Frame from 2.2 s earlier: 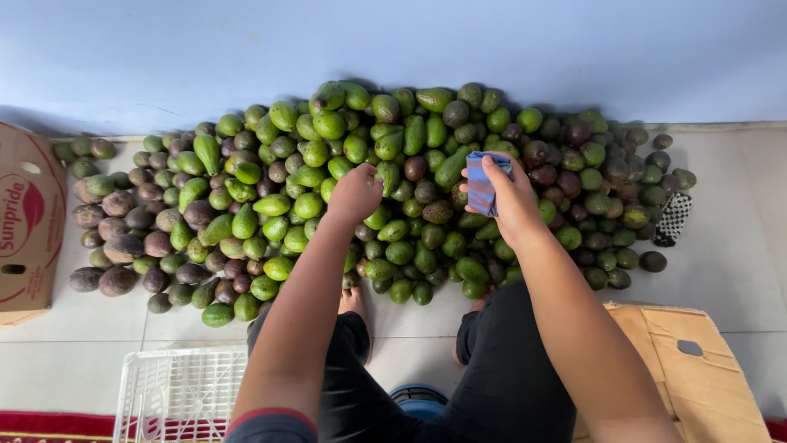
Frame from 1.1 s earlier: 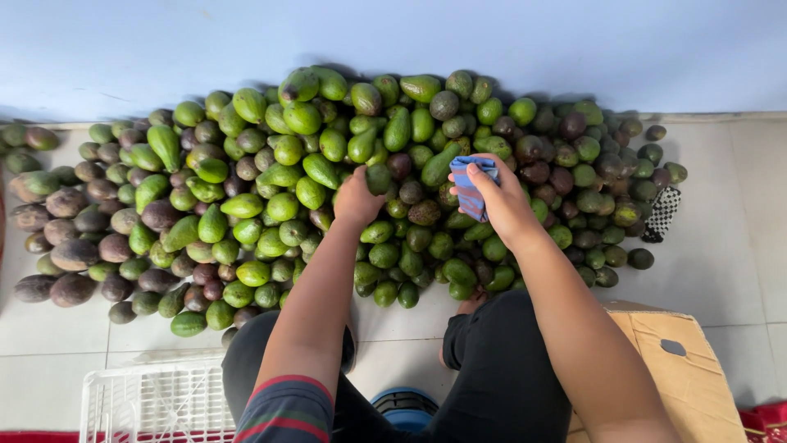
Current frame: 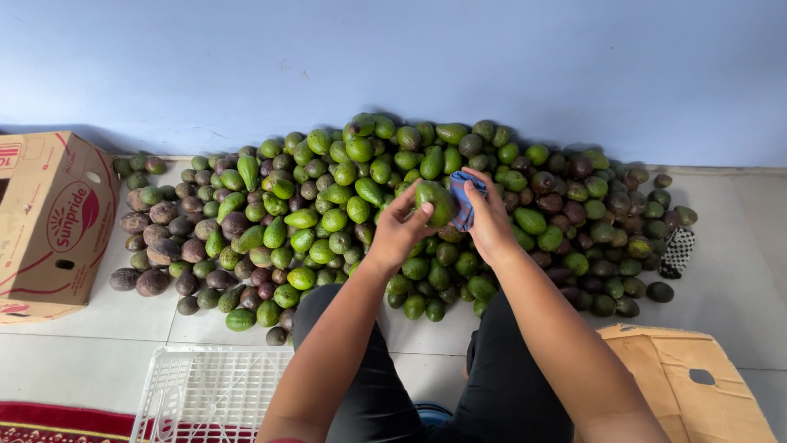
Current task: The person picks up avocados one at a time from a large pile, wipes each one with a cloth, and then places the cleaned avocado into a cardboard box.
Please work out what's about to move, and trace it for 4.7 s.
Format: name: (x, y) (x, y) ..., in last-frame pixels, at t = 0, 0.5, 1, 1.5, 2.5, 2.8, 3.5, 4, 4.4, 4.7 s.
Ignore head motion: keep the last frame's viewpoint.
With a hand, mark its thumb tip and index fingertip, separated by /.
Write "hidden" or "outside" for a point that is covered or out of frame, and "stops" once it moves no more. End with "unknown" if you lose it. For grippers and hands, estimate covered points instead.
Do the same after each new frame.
left hand: (432, 204)/(422, 180) (444, 222)/(420, 197) (443, 221)/(416, 200) (449, 221)/(429, 191) (440, 218)/(413, 188) (447, 224)/(433, 194) (443, 224)/(427, 189) (441, 221)/(416, 187) (443, 228)/(431, 192) (443, 221)/(418, 187)
right hand: (467, 182)/(463, 170) (461, 195)/(454, 177) (456, 198)/(451, 177) (466, 192)/(455, 176) (453, 204)/(448, 181) (468, 195)/(459, 178) (466, 198)/(459, 177) (458, 206)/(452, 184) (471, 196)/(461, 178) (463, 199)/(454, 180)

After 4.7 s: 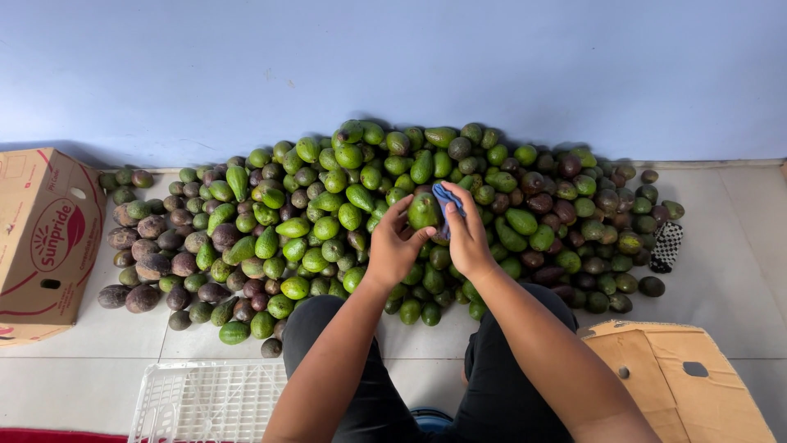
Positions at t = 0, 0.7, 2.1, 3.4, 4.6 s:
left hand: (434, 226)/(409, 193) (441, 235)/(423, 198) (435, 238)/(425, 204) (430, 224)/(403, 199) (433, 234)/(422, 198)

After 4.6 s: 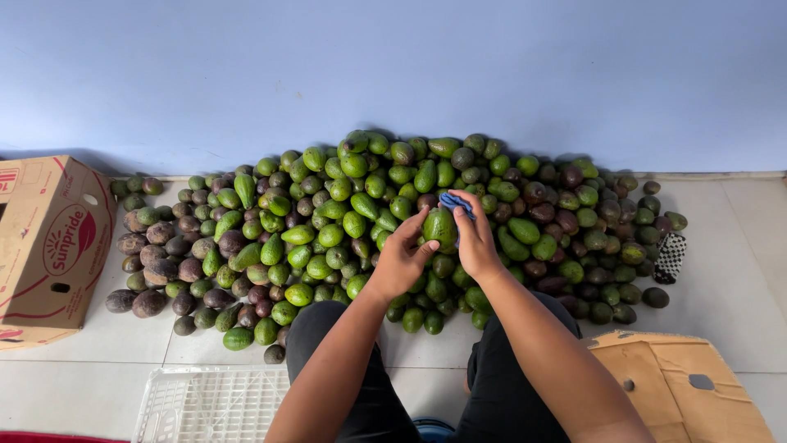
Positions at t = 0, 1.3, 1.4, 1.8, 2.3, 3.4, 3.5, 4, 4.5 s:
green avocado: (439, 228) (425, 218) (429, 223) (443, 234) (435, 225) (435, 226) (426, 221) (439, 228) (424, 219)
right hand: (460, 207)/(450, 191) (450, 215)/(442, 191) (453, 214)/(442, 193) (463, 210)/(449, 196) (462, 210)/(451, 193) (457, 210)/(448, 193) (453, 215)/(447, 196) (461, 212)/(454, 194) (449, 221)/(446, 196)

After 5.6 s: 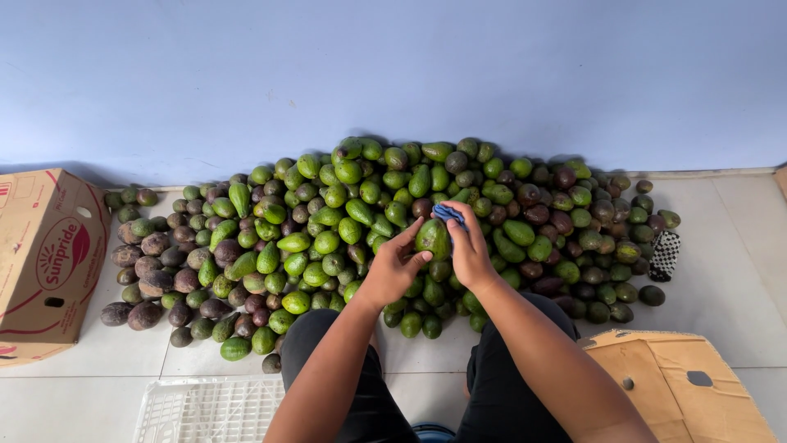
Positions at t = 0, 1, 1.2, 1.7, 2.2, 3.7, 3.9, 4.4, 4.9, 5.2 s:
green avocado: (433, 239) (436, 239) (434, 235) (430, 233) (420, 225) (430, 234) (416, 225) (429, 235) (416, 220) (406, 217)
blue striped cloth: (448, 217) (451, 214) (450, 215) (449, 217) (444, 221) (448, 214) (440, 219) (447, 217) (477, 190) (489, 187)
left hand: (431, 252)/(421, 216) (437, 253)/(426, 220) (438, 252)/(425, 219) (431, 246)/(416, 212) (428, 240)/(405, 213) (437, 250)/(421, 212) (430, 241)/(403, 212) (432, 250)/(419, 214) (417, 233)/(401, 206) (408, 227)/(389, 203)
right hand: (454, 218)/(442, 202) (455, 219)/(444, 203) (453, 216)/(441, 200) (451, 220)/(446, 201) (445, 223)/(441, 201) (449, 216)/(438, 202) (439, 226)/(436, 201) (449, 219)/(441, 201) (483, 193)/(489, 184) (492, 186)/(501, 180)

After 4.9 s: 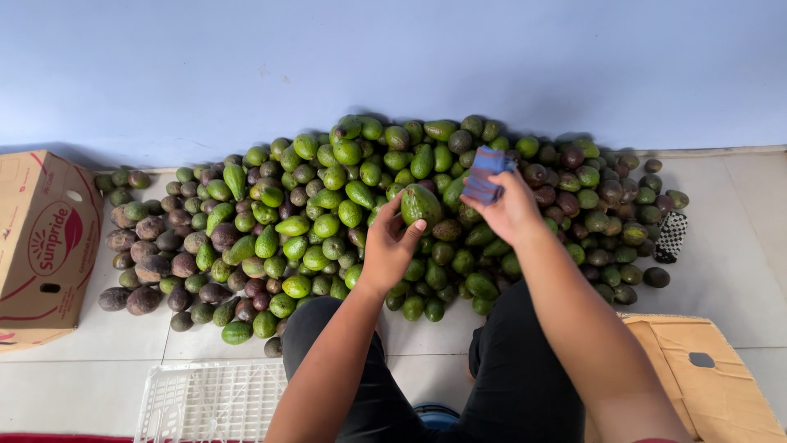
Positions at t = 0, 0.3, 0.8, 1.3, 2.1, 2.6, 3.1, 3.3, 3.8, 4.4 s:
green avocado: (421, 207) (410, 203) (408, 203) (411, 202) (413, 193) (426, 206) (425, 207) (426, 207) (429, 197) (429, 204)
blue striped cloth: (486, 175) (497, 171) (477, 196) (477, 189) stops
right hand: (490, 176)/(497, 167) (499, 168)/(508, 161) (487, 202)/(493, 198) (500, 196)/(515, 194) (429, 227)/(427, 183) (429, 226)/(443, 191) (438, 223)/(437, 192) (431, 228)/(437, 191) (435, 215)/(450, 184) (435, 222)/(446, 185)

